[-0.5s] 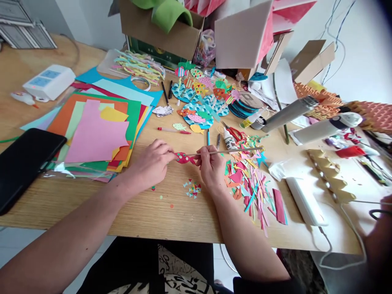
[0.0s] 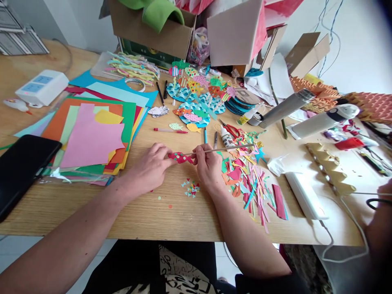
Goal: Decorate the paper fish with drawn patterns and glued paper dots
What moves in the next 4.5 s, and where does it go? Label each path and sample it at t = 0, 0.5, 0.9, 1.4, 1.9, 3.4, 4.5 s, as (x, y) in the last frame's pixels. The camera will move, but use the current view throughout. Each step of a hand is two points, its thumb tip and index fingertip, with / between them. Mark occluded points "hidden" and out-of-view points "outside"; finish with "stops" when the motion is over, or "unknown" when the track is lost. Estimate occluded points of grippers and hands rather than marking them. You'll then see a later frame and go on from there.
thin wooden stick: (219, 149) (220, 150) (220, 150) (220, 149) (219, 150) (212, 147) (211, 148)
left hand: (163, 164)/(181, 163) (163, 164)/(180, 161) (163, 165)/(181, 161) (163, 165)/(181, 161) (162, 165)/(180, 162) (169, 160)/(181, 156) (172, 159)/(179, 157)

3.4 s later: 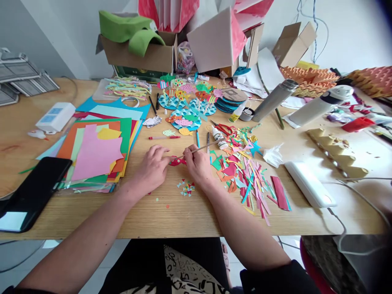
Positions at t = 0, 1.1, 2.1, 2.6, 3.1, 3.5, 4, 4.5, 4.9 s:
thin wooden stick: (201, 148) (200, 148) (197, 150) (196, 151) (196, 150) (197, 150) (199, 167) (183, 177) (182, 175)
left hand: (163, 164)/(175, 159) (166, 163)/(174, 161) (160, 160)/(173, 155) (161, 163)/(175, 147) (164, 164)/(179, 148) (164, 165)/(179, 150) (161, 163)/(175, 146) (153, 153)/(160, 137) (153, 153)/(159, 137)
right hand: (186, 149)/(184, 156) (191, 144)/(188, 153) (190, 145)/(187, 154) (190, 144)/(188, 154) (190, 145)/(188, 155) (192, 143)/(190, 152) (169, 174)/(168, 183) (157, 184)/(158, 192) (158, 183)/(158, 191)

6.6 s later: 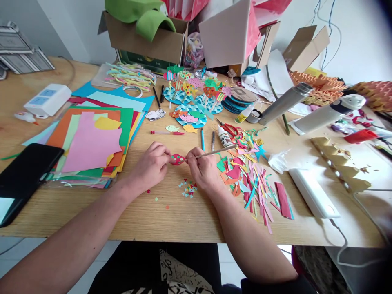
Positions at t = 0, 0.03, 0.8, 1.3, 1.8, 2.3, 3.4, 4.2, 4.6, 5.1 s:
thin wooden stick: (209, 154) (210, 154) (206, 150) (202, 150) (199, 152) (213, 146) (196, 164) stops
left hand: (164, 161)/(176, 163) (165, 161)/(177, 163) (168, 164)/(180, 163) (167, 165)/(179, 163) (161, 161)/(172, 162) (162, 160)/(172, 160) (163, 158)/(168, 159) (164, 156)/(169, 152) (163, 157)/(169, 152) (165, 157)/(170, 148)
right hand: (189, 154)/(189, 163) (188, 155)/(189, 163) (192, 149)/(190, 159) (197, 143)/(192, 155) (196, 144)/(192, 156) (206, 139)/(198, 144) (192, 157)/(186, 154) (190, 157)/(187, 154) (191, 157)/(186, 156) (191, 151)/(186, 151)

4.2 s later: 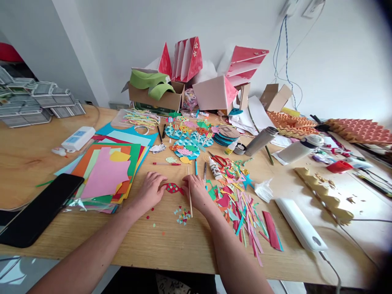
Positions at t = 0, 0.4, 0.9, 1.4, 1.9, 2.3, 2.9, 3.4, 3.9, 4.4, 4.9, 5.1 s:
thin wooden stick: (190, 192) (189, 192) (191, 192) (200, 187) (215, 178) (213, 176) (194, 176) (191, 172) (192, 172) (189, 174) (190, 174) (195, 173)
left hand: (163, 184)/(168, 181) (163, 185)/(168, 181) (164, 185)/(168, 178) (166, 183)/(168, 176) (162, 185)/(166, 178) (163, 185)/(167, 178) (160, 185)/(168, 184) (160, 188)/(169, 189) stops
right hand: (185, 186)/(183, 182) (186, 185)/(181, 184) (185, 180)/(181, 180) (188, 175)/(191, 170) (197, 172)/(191, 174) (197, 174)/(190, 180) (186, 175)/(183, 181) (180, 174)/(178, 181) (180, 175)/(179, 182) (174, 179)/(172, 184) stops

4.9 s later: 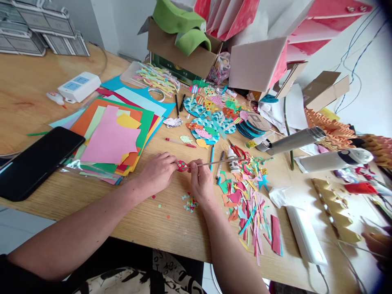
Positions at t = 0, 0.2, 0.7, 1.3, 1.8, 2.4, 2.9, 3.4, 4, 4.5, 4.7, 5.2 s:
thin wooden stick: (211, 163) (218, 163) (220, 162) (217, 162) (214, 164) (215, 165) (218, 162) (214, 163) (219, 169) (214, 166) (228, 173) (222, 193)
left hand: (172, 169)/(178, 171) (172, 169)/(178, 171) (172, 169)/(179, 170) (172, 170)/(178, 171) (173, 169)/(179, 170) (172, 169)/(178, 170) (171, 170)/(178, 171) (173, 169)/(178, 170) (172, 170)/(178, 170) (173, 170)/(178, 170) (171, 168)/(179, 171) (166, 165)/(177, 169)
right hand: (193, 163)/(187, 169) (193, 163)/(187, 169) (203, 161)/(197, 165) (200, 161)/(195, 167) (192, 165)/(187, 170) (192, 165)/(187, 170) (200, 161)/(195, 167) (199, 162)/(195, 168) (193, 165)/(188, 170) (194, 165)/(188, 170) (201, 167)/(193, 171) (189, 195)/(184, 204)

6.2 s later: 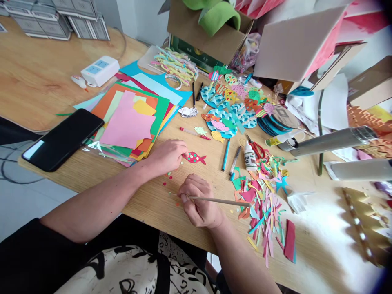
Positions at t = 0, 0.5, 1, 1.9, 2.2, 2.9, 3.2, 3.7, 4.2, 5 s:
thin wooden stick: (214, 200) (236, 184) (234, 169) (231, 168) (229, 166) (232, 163) (232, 162) (230, 161) (248, 170) (226, 179)
left hand: (178, 153)/(187, 158) (178, 153)/(187, 159) (178, 154)/(187, 159) (178, 155)/(187, 159) (183, 158)/(190, 160) (184, 158)/(193, 161) (183, 159)/(192, 161) (183, 160)/(191, 161) (184, 160)/(193, 161) (182, 158)/(195, 163)
right hand: (184, 197)/(181, 203) (203, 175)/(196, 180) (207, 161)/(202, 164) (206, 160)/(201, 165) (206, 159)/(201, 164) (210, 159)/(204, 164) (211, 158)/(205, 163) (214, 156)/(206, 161) (225, 157)/(215, 155) (223, 157)/(217, 153)

